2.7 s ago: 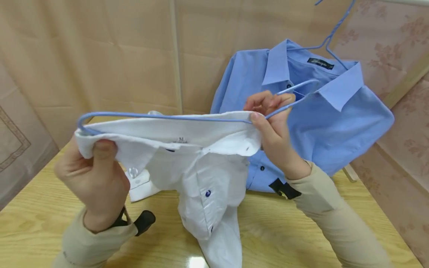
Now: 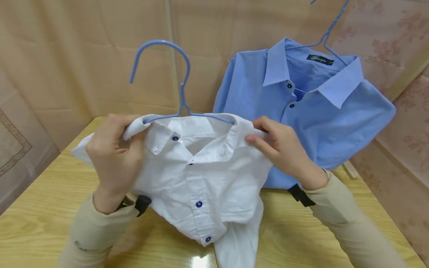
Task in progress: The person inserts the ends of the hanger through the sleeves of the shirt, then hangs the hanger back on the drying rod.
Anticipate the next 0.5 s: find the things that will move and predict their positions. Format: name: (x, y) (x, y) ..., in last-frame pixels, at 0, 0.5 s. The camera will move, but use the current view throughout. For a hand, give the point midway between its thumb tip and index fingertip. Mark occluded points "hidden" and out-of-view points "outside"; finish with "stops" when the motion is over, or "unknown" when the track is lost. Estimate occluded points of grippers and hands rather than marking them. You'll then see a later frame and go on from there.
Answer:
left hand: (145, 121) (155, 124)
right hand: (248, 134) (262, 140)

